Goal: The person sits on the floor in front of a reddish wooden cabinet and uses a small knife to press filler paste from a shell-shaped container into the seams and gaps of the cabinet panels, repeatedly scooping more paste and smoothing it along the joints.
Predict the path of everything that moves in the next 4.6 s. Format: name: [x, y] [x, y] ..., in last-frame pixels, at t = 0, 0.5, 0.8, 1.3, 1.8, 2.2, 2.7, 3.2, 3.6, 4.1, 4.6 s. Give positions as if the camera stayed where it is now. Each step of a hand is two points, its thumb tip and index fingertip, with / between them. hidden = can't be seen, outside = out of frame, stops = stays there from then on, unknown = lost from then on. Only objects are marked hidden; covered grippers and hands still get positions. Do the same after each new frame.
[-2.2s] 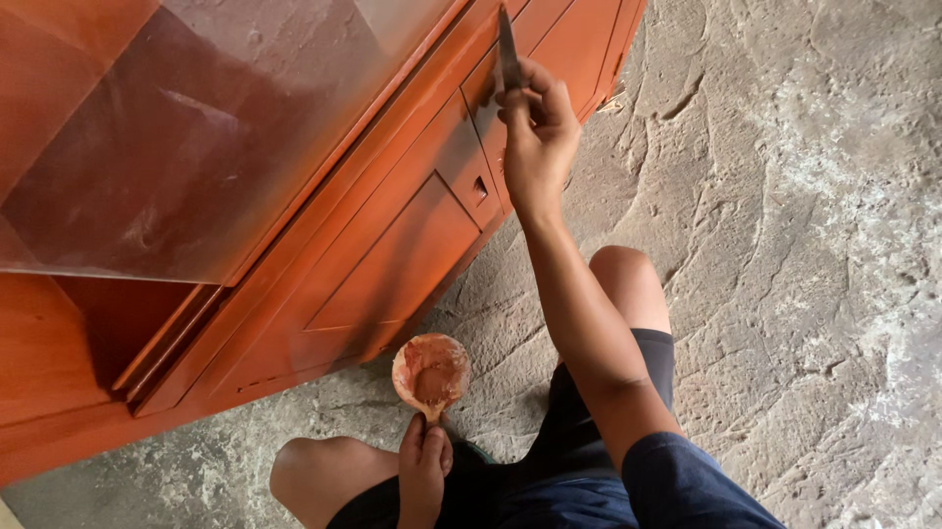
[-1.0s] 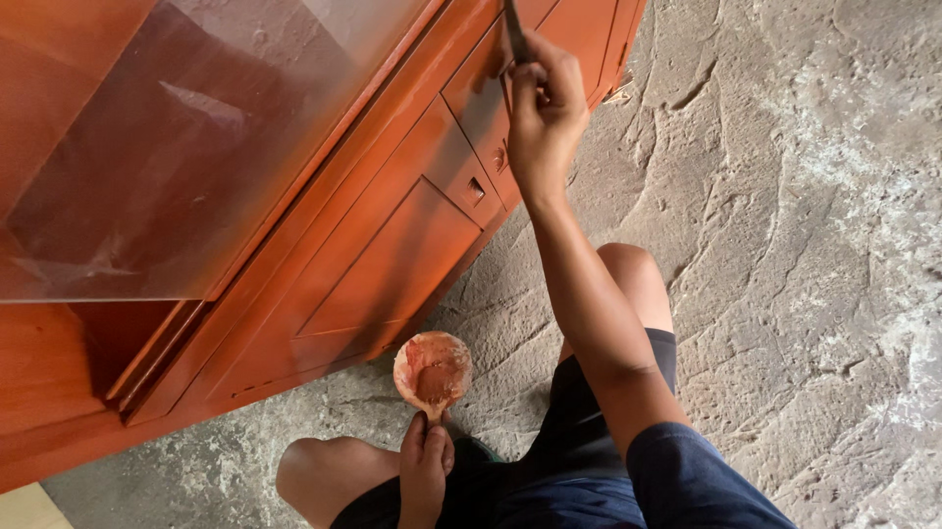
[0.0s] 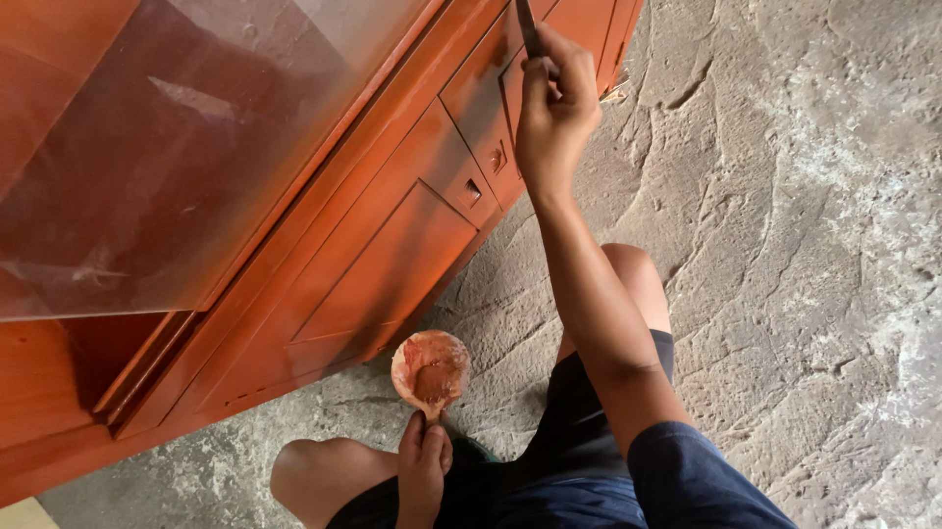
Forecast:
small metal knife: [531, 37] [516, 49] [464, 121] [495, 343] [481, 362] [475, 363] [484, 371] [505, 259] [445, 177] [431, 163] [409, 151]
round scoop of filler paste: [430, 372] [431, 371] [434, 370] [449, 331] [454, 321] [447, 323] [451, 323] [444, 340] [429, 354] stops
left hand: [440, 422]/[448, 409] [440, 419]/[450, 405] [443, 412]/[455, 398] [459, 383]/[462, 377] [467, 378]/[464, 378] [460, 377]/[457, 379] [461, 375]/[458, 371] [449, 383]/[455, 378] [436, 396]/[444, 381] [427, 411]/[437, 394] [427, 411]/[435, 401]
right hand: [536, 54]/[533, 26] [523, 60]/[516, 37] [470, 129]/[464, 114] [512, 346]/[493, 331] [498, 367]/[472, 354] [488, 366]/[461, 353] [494, 373]/[476, 355] [511, 271]/[516, 265] [450, 198]/[454, 167] [433, 189]/[438, 153] [408, 198]/[410, 158]

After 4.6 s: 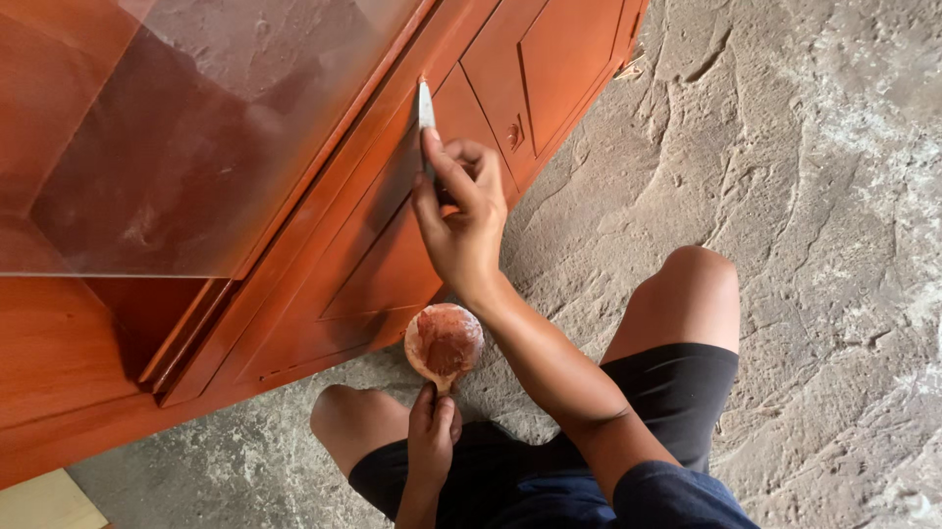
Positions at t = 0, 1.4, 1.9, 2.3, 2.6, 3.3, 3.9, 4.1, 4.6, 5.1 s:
small metal knife: [427, 128] [446, 131] [423, 142] [426, 150] [451, 149] [454, 124] [446, 138] [449, 136] [419, 149] [432, 155]
right hand: [427, 177]/[429, 135] [446, 171]/[450, 133] [417, 188]/[422, 151] [419, 194]/[431, 151] [450, 186]/[452, 147] [461, 153]/[460, 121] [457, 152]/[452, 126] [459, 158]/[456, 129] [416, 191]/[420, 157] [432, 193]/[434, 159]

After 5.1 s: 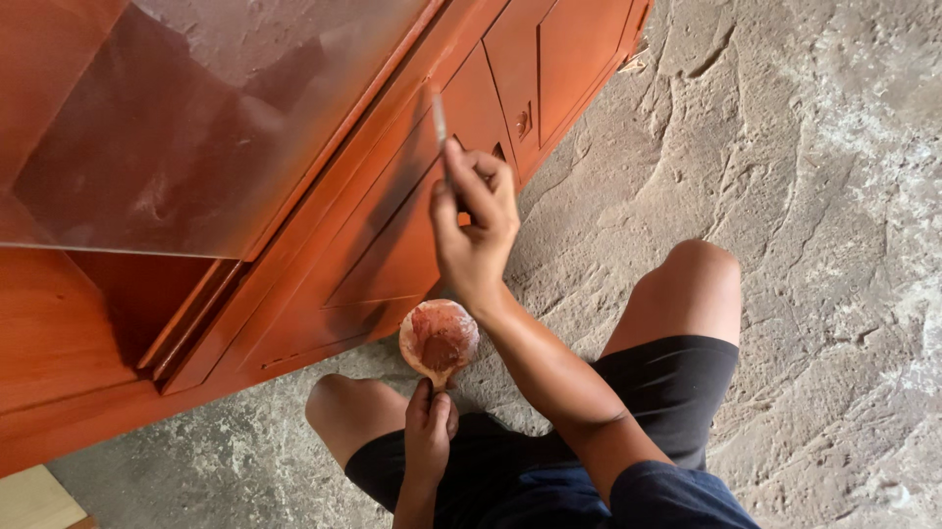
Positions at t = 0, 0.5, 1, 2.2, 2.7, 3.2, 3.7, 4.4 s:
small metal knife: [442, 140] [429, 131] [467, 110] [442, 106] [451, 109] [487, 102] [476, 96] [462, 119]
right hand: [440, 179]/[444, 144] [426, 179]/[431, 139] [467, 155]/[473, 115] [437, 164]/[444, 119] [449, 160]/[455, 112] [496, 131]/[497, 97] [484, 119]/[482, 88] [473, 138]/[470, 109]

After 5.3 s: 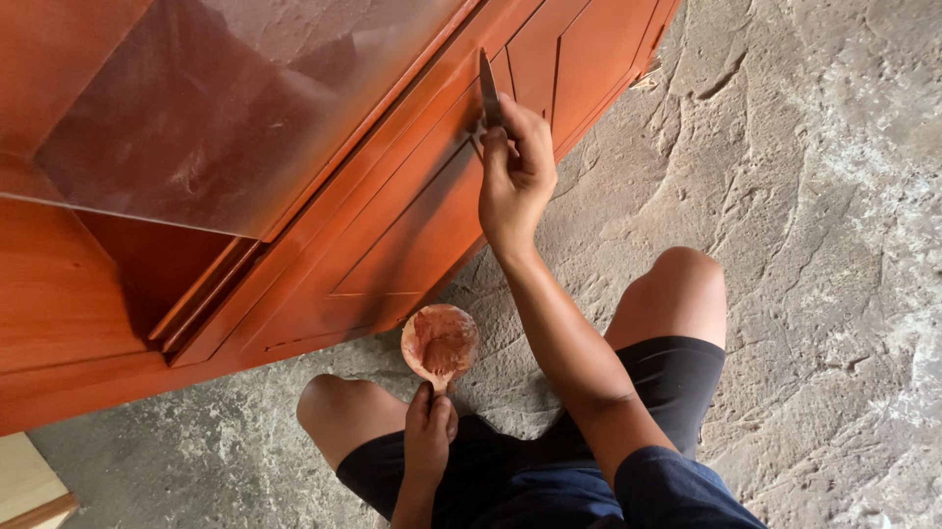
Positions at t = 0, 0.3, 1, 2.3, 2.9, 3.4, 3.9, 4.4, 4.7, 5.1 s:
small metal knife: [492, 107] [475, 129] [518, 334] [514, 330] [468, 146] [449, 139] [439, 147] [446, 140] [428, 144] [440, 145]
round scoop of filler paste: [439, 344] [441, 342] [467, 297] [457, 300] [440, 335] stops
left hand: [447, 394]/[455, 380] [450, 388]/[458, 376] [473, 358]/[472, 358] [465, 359]/[463, 358] [448, 383]/[454, 371] [446, 388]/[451, 380] stops
right hand: [495, 126]/[498, 95] [480, 133]/[480, 105] [541, 351]/[521, 331] [527, 338]/[517, 320] [469, 170]/[477, 136] [448, 174]/[457, 134] [435, 183]/[444, 146] [446, 178]/[455, 140] [416, 190]/[429, 149] [438, 178]/[444, 150]

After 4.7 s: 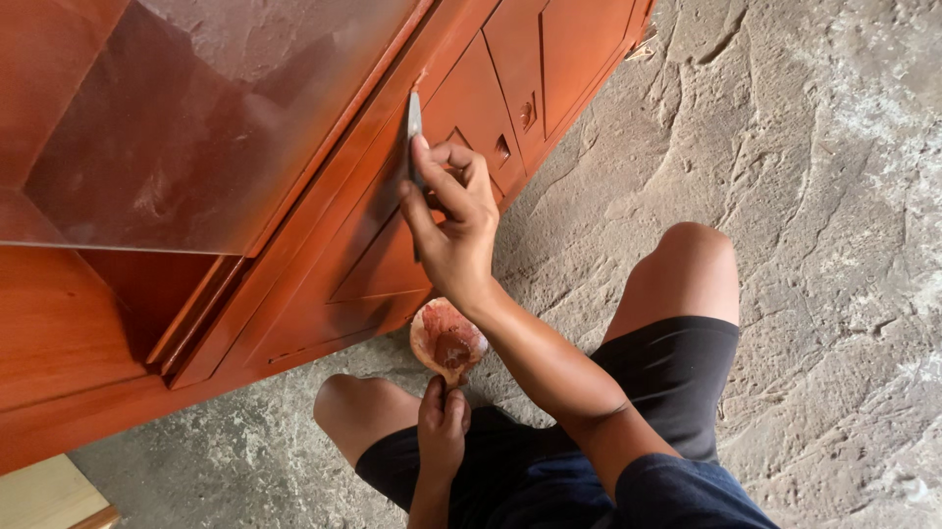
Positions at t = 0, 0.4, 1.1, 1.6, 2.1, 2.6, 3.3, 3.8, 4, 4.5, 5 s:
small metal knife: [415, 138] [428, 139] [430, 141] [425, 146] [450, 153] [429, 138] [444, 126] [409, 150] [432, 146] [459, 102] [461, 143]
right hand: [408, 187]/[416, 144] [429, 172]/[432, 144] [427, 176]/[429, 138] [420, 187]/[433, 144] [450, 176]/[458, 142] [434, 176]/[435, 146] [439, 170]/[445, 130] [409, 200]/[411, 158] [432, 189]/[432, 155] [459, 147]/[464, 108] [471, 175]/[464, 148]

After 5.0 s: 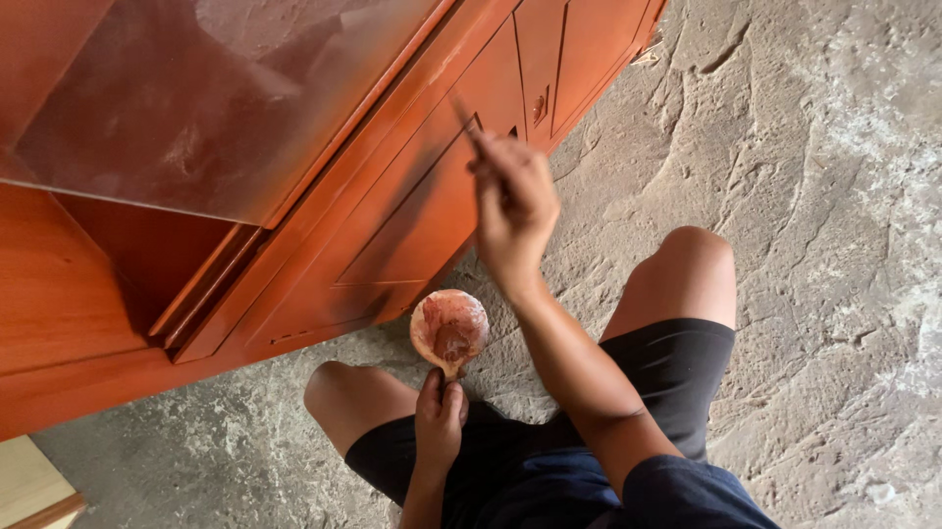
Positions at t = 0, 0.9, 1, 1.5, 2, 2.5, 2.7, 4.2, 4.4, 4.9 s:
small metal knife: [474, 132] [465, 124] [465, 127] [490, 93] [501, 86] [477, 109] [462, 130] [575, 185] [600, 203] [660, 260]
round scoop of filler paste: [449, 329] [448, 331] [447, 331] [448, 331] [449, 330] [448, 332] [447, 331] [485, 287] [497, 265] [547, 238]
left hand: [458, 382]/[465, 371] [456, 383]/[466, 370] [457, 384]/[466, 371] [457, 382]/[465, 371] [458, 384]/[466, 371] [459, 383]/[466, 371] [457, 383]/[465, 370] [490, 335]/[490, 335] [501, 317]/[505, 310] [550, 279]/[559, 275]
right hand: [481, 166]/[478, 138] [476, 136]/[473, 117] [475, 144]/[474, 124] [497, 111]/[498, 86] [506, 104]/[506, 81] [484, 126]/[480, 108] [473, 143]/[469, 126] [571, 189]/[578, 163] [594, 212]/[607, 186] [651, 283]/[666, 261]

